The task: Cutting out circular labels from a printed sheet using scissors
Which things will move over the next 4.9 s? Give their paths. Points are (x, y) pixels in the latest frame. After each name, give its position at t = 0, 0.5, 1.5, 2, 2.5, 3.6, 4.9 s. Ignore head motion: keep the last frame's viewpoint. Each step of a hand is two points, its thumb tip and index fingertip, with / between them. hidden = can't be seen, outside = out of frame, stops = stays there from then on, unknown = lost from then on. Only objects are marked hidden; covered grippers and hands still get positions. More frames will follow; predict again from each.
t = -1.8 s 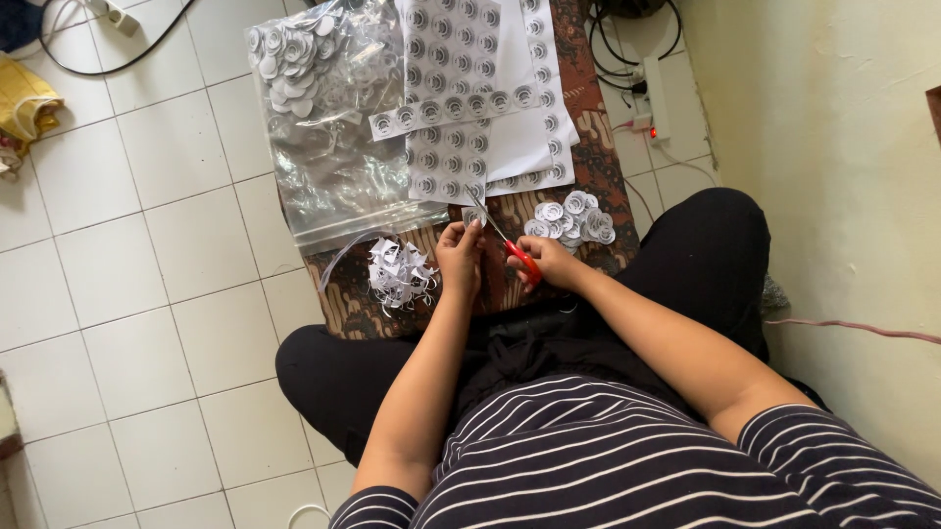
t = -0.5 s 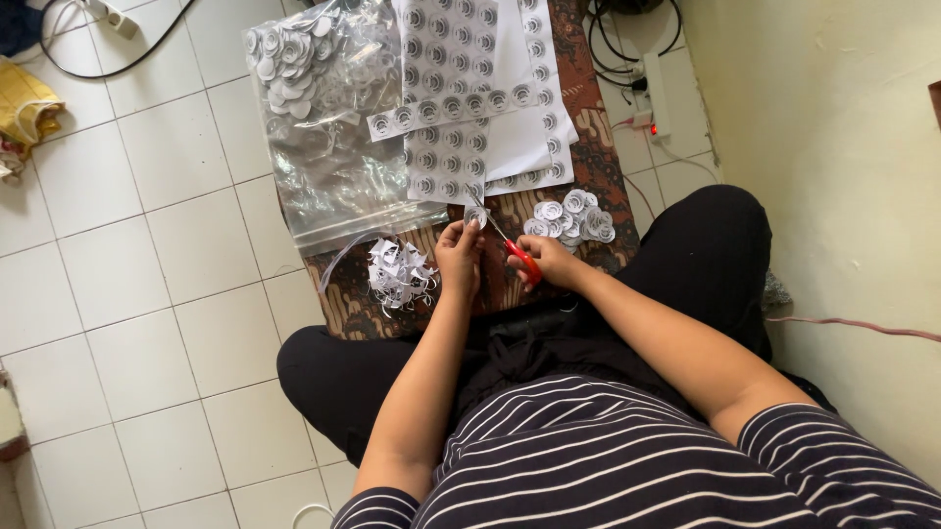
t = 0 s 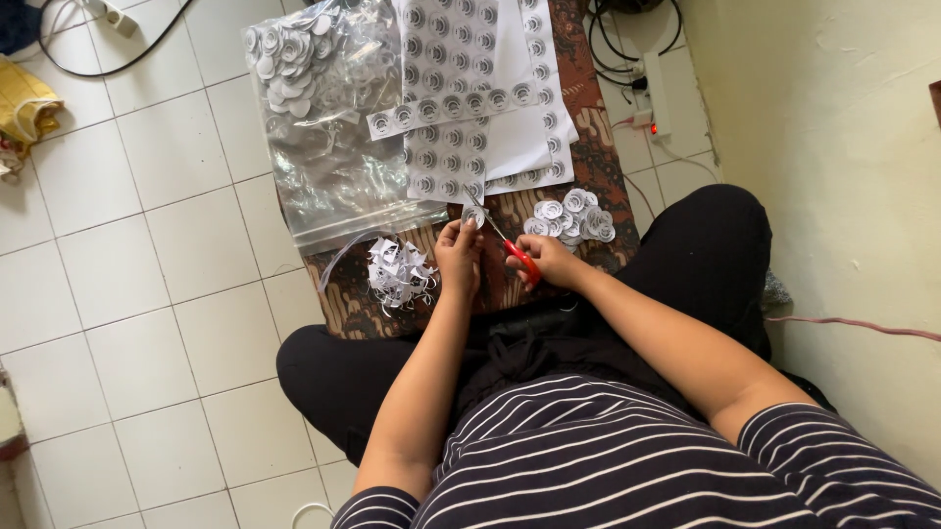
round printed paper label: (472, 216) (469, 215) (466, 216) (463, 217) (529, 239) hidden hidden
left hand: (472, 218)/(470, 221) (467, 219)/(466, 222) (466, 217)/(462, 219) (466, 218)/(461, 222) (528, 244)/(524, 239) (470, 226)/(464, 234) (471, 228)/(463, 237)

